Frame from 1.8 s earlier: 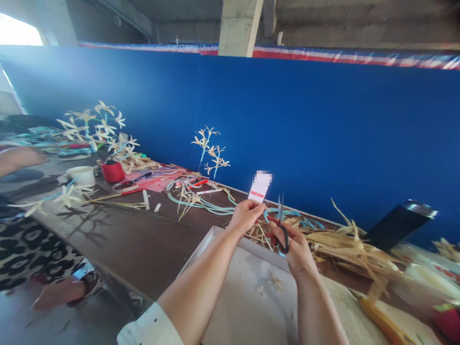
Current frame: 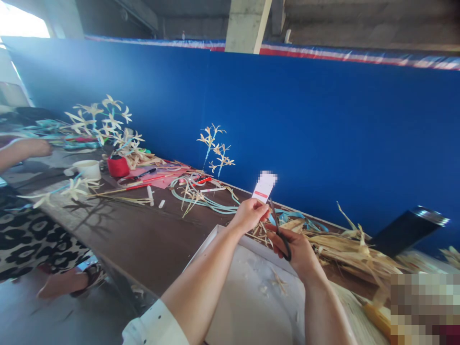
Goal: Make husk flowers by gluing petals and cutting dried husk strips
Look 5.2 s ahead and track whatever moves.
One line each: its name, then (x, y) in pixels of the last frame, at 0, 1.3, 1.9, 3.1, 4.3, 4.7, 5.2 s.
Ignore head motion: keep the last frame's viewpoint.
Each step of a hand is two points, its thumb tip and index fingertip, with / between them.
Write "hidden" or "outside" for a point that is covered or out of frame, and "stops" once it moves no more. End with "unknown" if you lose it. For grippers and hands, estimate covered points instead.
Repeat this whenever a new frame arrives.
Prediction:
black-handled scissors: (278, 230) (307, 225) (308, 226) (307, 226) stops
small dried husk strip: (270, 208) (283, 220) (286, 227) (285, 228) (284, 225) stops
left hand: (269, 205)/(268, 211) (282, 217)/(281, 221) (285, 228)/(283, 228) (288, 232)/(287, 229) (287, 227)/(283, 224) (289, 227)/(285, 227) (286, 225)/(281, 223)
right hand: (268, 234)/(265, 226) (293, 224)/(295, 214) (294, 225)/(297, 215) (293, 224)/(295, 215) (290, 224)/(293, 216) stops

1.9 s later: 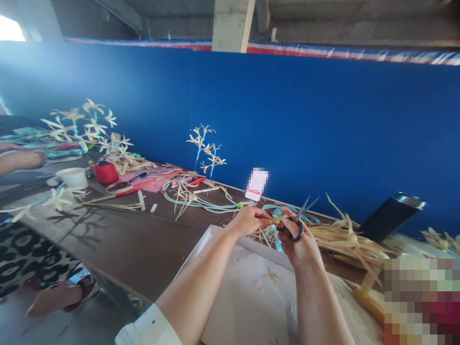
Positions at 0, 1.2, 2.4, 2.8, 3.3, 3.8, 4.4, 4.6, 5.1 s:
black-handled scissors: (298, 218) (296, 219) (294, 218) (294, 219) (294, 219) (293, 219) (268, 221) stops
small dried husk strip: (277, 221) (276, 223) (275, 220) (277, 218) (274, 218) (275, 219) (263, 201) stops
left hand: (276, 223)/(274, 223) (278, 226)/(278, 223) (277, 222)/(273, 219) (278, 221)/(275, 221) (276, 220)/(272, 218) (277, 220)/(273, 221) (262, 203)/(262, 206) stops
right hand: (284, 219)/(287, 209) (282, 218)/(285, 210) (280, 218)/(283, 210) (281, 218)/(280, 209) (278, 219)/(281, 210) (279, 218)/(281, 209) (259, 223)/(257, 215) stops

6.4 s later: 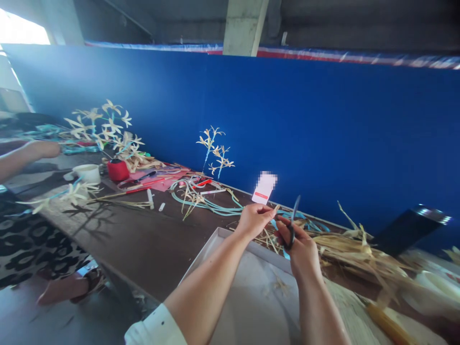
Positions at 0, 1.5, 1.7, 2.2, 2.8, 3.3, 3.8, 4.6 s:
black-handled scissors: (292, 224) (305, 227) (302, 226) (281, 231) (277, 233) (277, 233) (277, 233) (289, 226)
small dried husk strip: (276, 209) (281, 218) (280, 219) (274, 210) (269, 208) stops
right hand: (279, 225)/(280, 217) (290, 225)/(292, 214) (287, 225)/(290, 214) (275, 232)/(268, 228) (268, 239)/(264, 229) (268, 238)/(264, 229) (268, 238)/(264, 229) (277, 228)/(276, 219)

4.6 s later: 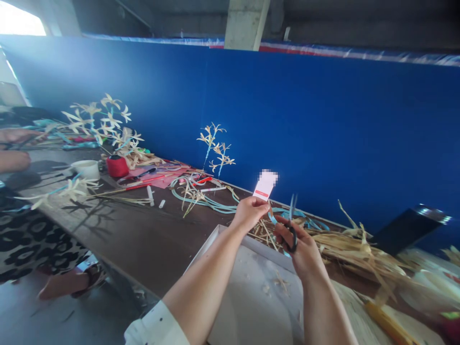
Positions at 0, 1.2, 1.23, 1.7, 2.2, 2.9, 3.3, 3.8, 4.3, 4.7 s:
black-handled scissors: (290, 224) (287, 224) (286, 224) (280, 229) (280, 228) (279, 229) (279, 229) (286, 225) (293, 224) (304, 224)
small dried husk strip: (270, 207) (279, 212) (279, 212) (276, 209) (275, 209) (275, 209) (275, 209) (276, 210) (276, 209) (282, 221)
left hand: (271, 206)/(270, 207) (281, 208)/(277, 212) (281, 208)/(277, 212) (276, 209)/(274, 211) (278, 207)/(274, 211) (276, 207)/(274, 211) (278, 207)/(273, 212) (278, 206)/(275, 211) (279, 209)/(278, 210) (283, 218)/(280, 215)
right hand: (279, 226)/(277, 217) (280, 226)/(275, 219) (279, 226)/(274, 220) (271, 230)/(268, 222) (270, 230)/(267, 222) (270, 230)/(267, 222) (269, 230)/(267, 222) (275, 227)/(274, 218) (280, 225)/(280, 215) (288, 223)/(292, 211)

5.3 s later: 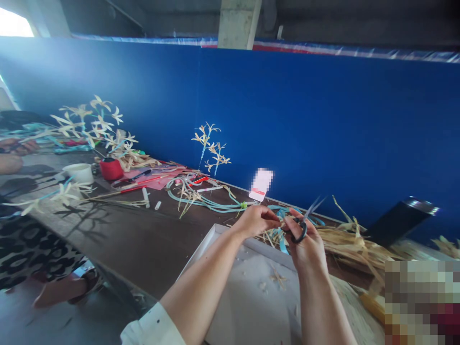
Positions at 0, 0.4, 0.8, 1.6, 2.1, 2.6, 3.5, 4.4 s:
black-handled scissors: (303, 220) (308, 222) (308, 222) (279, 223) (278, 223) (278, 223) (279, 223) (309, 221)
small dried husk strip: (282, 223) (285, 224) (285, 222) (273, 205) (274, 205) (273, 205) (274, 206) (279, 213)
left hand: (283, 224)/(279, 221) (287, 227)/(283, 219) (281, 222)/(280, 222) (273, 206)/(272, 208) (274, 207)/(273, 208) (274, 207)/(273, 208) (274, 208)/(273, 209) (280, 216)/(279, 216)
right hand: (288, 218)/(292, 209) (292, 216)/(296, 211) (291, 216)/(296, 211) (273, 227)/(268, 221) (270, 227)/(266, 218) (270, 227)/(267, 217) (270, 226)/(266, 217) (296, 216)/(297, 214)

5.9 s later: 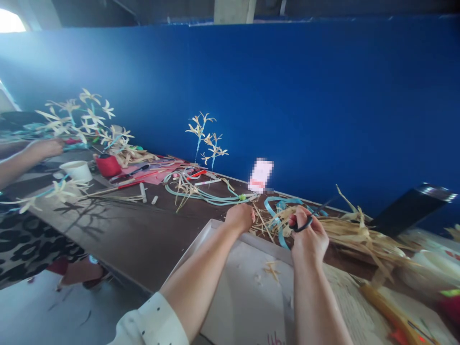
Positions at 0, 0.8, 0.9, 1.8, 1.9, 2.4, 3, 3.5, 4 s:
black-handled scissors: (309, 218) (310, 217) (315, 218) (331, 226) (330, 224) (316, 226) (316, 218) (307, 212) (309, 213)
large dried corn husk: (289, 217) (289, 217) (289, 217) (292, 216) (293, 215) (300, 212) (306, 202) (294, 197) (293, 199)
left hand: (252, 220)/(254, 223) (250, 216)/(252, 219) (254, 214)/(256, 215) (295, 258)/(286, 234) (296, 251)/(287, 226) (300, 238)/(297, 207) (286, 216)/(284, 211) (281, 211)/(277, 212) (278, 207)/(279, 202)
right hand: (297, 208)/(298, 207) (296, 208)/(297, 208) (302, 209)/(304, 209) (321, 213)/(322, 214) (318, 213)/(319, 213) (308, 211)/(307, 212) (302, 210)/(313, 203) (290, 211)/(301, 198) (291, 209)/(303, 198)

